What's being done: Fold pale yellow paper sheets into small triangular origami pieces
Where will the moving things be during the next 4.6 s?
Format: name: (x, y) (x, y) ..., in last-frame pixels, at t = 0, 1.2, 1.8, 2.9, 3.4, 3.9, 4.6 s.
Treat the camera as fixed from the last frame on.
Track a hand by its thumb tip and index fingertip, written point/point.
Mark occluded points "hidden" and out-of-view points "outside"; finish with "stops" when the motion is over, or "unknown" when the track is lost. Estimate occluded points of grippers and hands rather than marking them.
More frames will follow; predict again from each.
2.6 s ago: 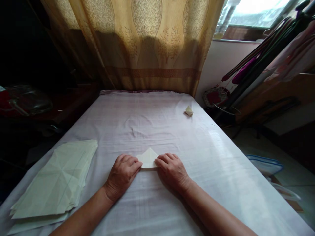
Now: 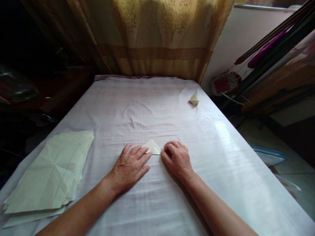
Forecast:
left hand: (149, 165)/(153, 154) (149, 165)/(153, 153) (148, 165)/(152, 154) (135, 168)/(138, 153) (147, 166)/(147, 150) (140, 173)/(144, 154) (142, 154)/(144, 155)
right hand: (164, 150)/(164, 153) (158, 160)/(153, 155) (159, 158)/(155, 152) (167, 159)/(162, 153) (167, 159)/(162, 152) (167, 159)/(162, 153) (172, 155)/(167, 145)

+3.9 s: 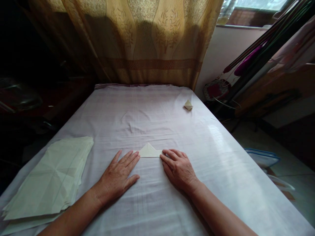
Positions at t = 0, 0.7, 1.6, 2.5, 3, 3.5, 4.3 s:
left hand: (138, 177)/(141, 158) (140, 158)/(142, 159) (143, 158)/(148, 152) (148, 160)/(153, 156) (145, 157)/(148, 159) (147, 162)/(150, 162) (140, 172)/(147, 166)
right hand: (164, 162)/(159, 156) (169, 157)/(164, 149) (163, 153)/(159, 142) (161, 153)/(159, 152) (158, 159)/(153, 157) (159, 159)/(152, 156) (149, 162)/(148, 163)

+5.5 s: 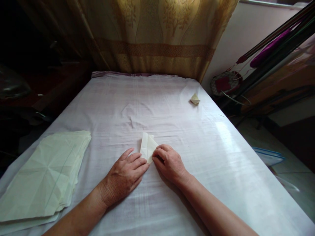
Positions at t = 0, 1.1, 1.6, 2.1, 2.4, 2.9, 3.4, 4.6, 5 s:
left hand: (144, 173)/(151, 167) (143, 152)/(142, 152) (151, 154)/(146, 150) (144, 154)/(147, 148) (145, 160)/(154, 154) (147, 162)/(157, 152) (149, 160)/(156, 151) (149, 158)/(153, 148) (137, 154)/(138, 146)
right hand: (154, 156)/(153, 158) (156, 159)/(152, 158) (165, 143)/(161, 141) (159, 147)/(156, 147) (157, 148)/(157, 149) (157, 146)/(157, 146) (161, 146)/(157, 134) (158, 153)/(151, 150) (159, 153)/(154, 151)

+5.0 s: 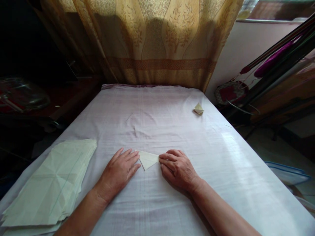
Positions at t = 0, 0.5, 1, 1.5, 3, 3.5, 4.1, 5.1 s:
left hand: (140, 164)/(141, 157) (137, 155)/(139, 152) (138, 155)/(140, 157) (139, 166)/(148, 162) (149, 182)/(160, 178) (150, 183)/(159, 178) (149, 182)/(159, 174) (151, 183)/(159, 178)
right hand: (162, 164)/(157, 162) (161, 159)/(160, 154) (161, 159)/(159, 157) (159, 171)/(159, 174) (164, 176)/(164, 177) (163, 176)/(160, 178) stops

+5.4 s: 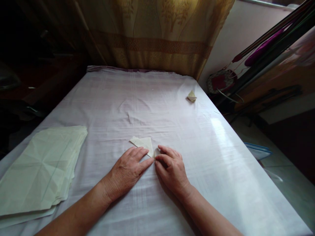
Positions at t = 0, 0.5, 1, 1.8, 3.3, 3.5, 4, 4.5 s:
left hand: (146, 165)/(153, 160) (146, 165)/(152, 160) (145, 165)/(154, 158) (145, 165)/(153, 158) (143, 164)/(150, 155) (133, 150)/(137, 142) (131, 154)/(140, 151) (139, 153)/(142, 151)
right hand: (158, 160)/(154, 159) (158, 161)/(154, 162) (158, 162)/(153, 162) (159, 160)/(152, 153) (152, 162)/(150, 156) (153, 155)/(151, 153) (155, 138)/(151, 136) (142, 165)/(138, 161)

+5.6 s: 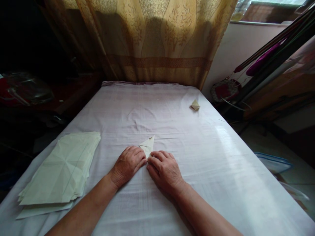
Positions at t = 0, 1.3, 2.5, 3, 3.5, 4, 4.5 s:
pale yellow folded paper triangle: (148, 146) (148, 149) (154, 162) (154, 157) stops
left hand: (147, 159)/(145, 160) (147, 155)/(150, 151) (154, 157)/(153, 158) (150, 154)/(151, 156) (152, 156)/(151, 158) (152, 154)/(152, 157) (153, 154)/(154, 156)
right hand: (148, 165)/(147, 162) (155, 157)/(152, 155) (158, 158)/(154, 160) (159, 159)/(156, 157) (157, 157)/(155, 161) (158, 156)/(156, 156) (158, 156)/(157, 159)

